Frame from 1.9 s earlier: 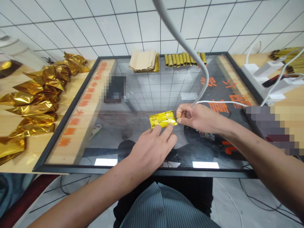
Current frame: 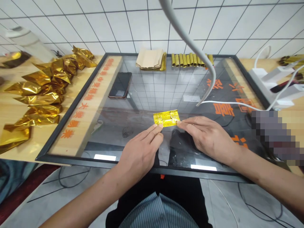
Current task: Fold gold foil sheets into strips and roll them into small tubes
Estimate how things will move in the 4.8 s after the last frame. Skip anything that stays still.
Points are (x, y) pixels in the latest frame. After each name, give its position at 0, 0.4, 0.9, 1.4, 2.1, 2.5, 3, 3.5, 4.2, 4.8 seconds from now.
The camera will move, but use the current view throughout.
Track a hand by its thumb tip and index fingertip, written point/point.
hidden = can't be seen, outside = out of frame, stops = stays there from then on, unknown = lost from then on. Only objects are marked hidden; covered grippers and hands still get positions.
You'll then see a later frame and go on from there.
folded gold foil sheet: (167, 118) (167, 119) (167, 119) (167, 120) (168, 122) (168, 123) (170, 125) (177, 132) (171, 111) (170, 112)
left hand: (153, 142)/(162, 139) (149, 140)/(157, 140) (151, 129)/(158, 126) (157, 114)/(160, 118) (157, 115)/(160, 119) (155, 117)/(159, 122) (158, 123)/(161, 127) (165, 128)/(174, 130) (157, 115)/(159, 118) (159, 115)/(158, 120)
right hand: (190, 129)/(177, 128) (190, 129)/(177, 127) (189, 128)/(177, 127) (188, 130)/(177, 128) (179, 114)/(173, 116) (180, 119)/(173, 119) (187, 114)/(174, 112) (184, 120)/(182, 117) (186, 115)/(178, 112) (181, 116)/(181, 120)

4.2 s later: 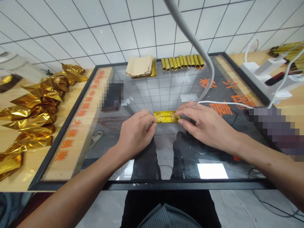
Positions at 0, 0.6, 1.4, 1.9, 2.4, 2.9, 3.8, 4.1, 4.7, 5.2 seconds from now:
left hand: (152, 124)/(155, 126) (155, 123)/(154, 128) (159, 123)/(159, 125) (159, 121)/(159, 125) (156, 122)/(157, 120) (156, 120)/(158, 122) (154, 117)/(154, 123) stops
right hand: (182, 120)/(173, 118) (177, 121)/(178, 125) (178, 120)/(178, 120) (177, 121)/(175, 121) (177, 118)/(177, 121) (177, 116)/(179, 120) (177, 114)/(180, 119) stops

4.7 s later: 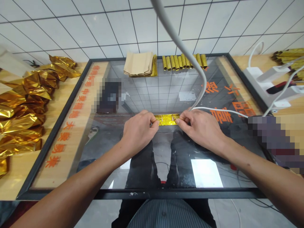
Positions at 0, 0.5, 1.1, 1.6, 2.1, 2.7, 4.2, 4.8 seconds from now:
folded gold foil sheet: (167, 120) (167, 119) (167, 120) (168, 119) (166, 119) (167, 119) (171, 117) (178, 119)
left hand: (153, 122)/(152, 127) (153, 122)/(151, 127) (153, 123)/(153, 124) (156, 124)/(159, 126) (166, 138)/(174, 131) (165, 139)/(174, 132) (168, 135)/(174, 129) (166, 128)/(173, 127)
right hand: (179, 120)/(182, 123) (179, 120)/(182, 124) (179, 120)/(184, 123) (180, 121)/(183, 122) (179, 121)/(183, 122) (186, 126)/(177, 125) (183, 121)/(174, 111) (188, 115)/(183, 116)

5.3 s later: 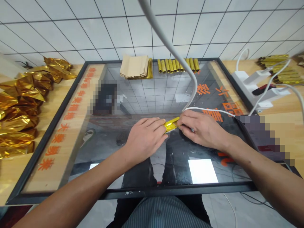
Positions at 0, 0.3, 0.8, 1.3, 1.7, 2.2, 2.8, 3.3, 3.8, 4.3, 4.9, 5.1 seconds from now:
left hand: (167, 134)/(165, 129) (163, 133)/(166, 127) (159, 125)/(162, 122) (155, 122)/(157, 126) (155, 123)/(160, 124) (156, 124)/(158, 115) (153, 125)/(156, 127) (152, 129)/(157, 130) (158, 134)/(158, 131) (159, 132)/(159, 132) (157, 128)/(159, 131) (158, 128)/(160, 130)
right hand: (182, 126)/(179, 128) (180, 128)/(176, 126) (180, 121)/(176, 119) (177, 119)/(176, 121) (179, 120)/(175, 121) (181, 122)/(176, 117) (179, 122)/(176, 125) (182, 124)/(177, 128) (179, 131)/(176, 130) (177, 129)/(175, 128) stops

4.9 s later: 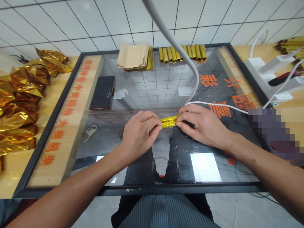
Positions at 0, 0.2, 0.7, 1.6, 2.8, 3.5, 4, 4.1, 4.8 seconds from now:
folded gold foil sheet: (168, 122) (168, 122) (168, 122) (166, 121) (165, 116) stops
left hand: (158, 124)/(160, 128) (159, 124)/(161, 126) (159, 129)/(160, 127) (153, 120)/(160, 121) (153, 122)/(154, 124) (154, 119)/(151, 125) stops
right hand: (180, 123)/(178, 125) (180, 125)/(178, 125) (181, 124)/(177, 125) (181, 121)/(174, 120) (178, 117)/(176, 120) (178, 115)/(180, 120) stops

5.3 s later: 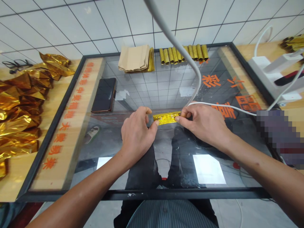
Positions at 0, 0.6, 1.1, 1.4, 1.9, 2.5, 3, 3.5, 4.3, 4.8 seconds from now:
left hand: (153, 122)/(150, 115) (154, 121)/(159, 116) (155, 122)/(159, 117) (154, 122)/(159, 117) (164, 129)/(168, 129) (169, 136)/(172, 133) stops
right hand: (179, 118)/(183, 120) (180, 117)/(178, 114) (180, 118)/(179, 114) (181, 118)/(179, 114) (181, 118)/(179, 112) (181, 118)/(180, 112) (177, 111)/(177, 112) (175, 110)/(174, 113) (172, 111)/(173, 112) (173, 113)/(171, 113)

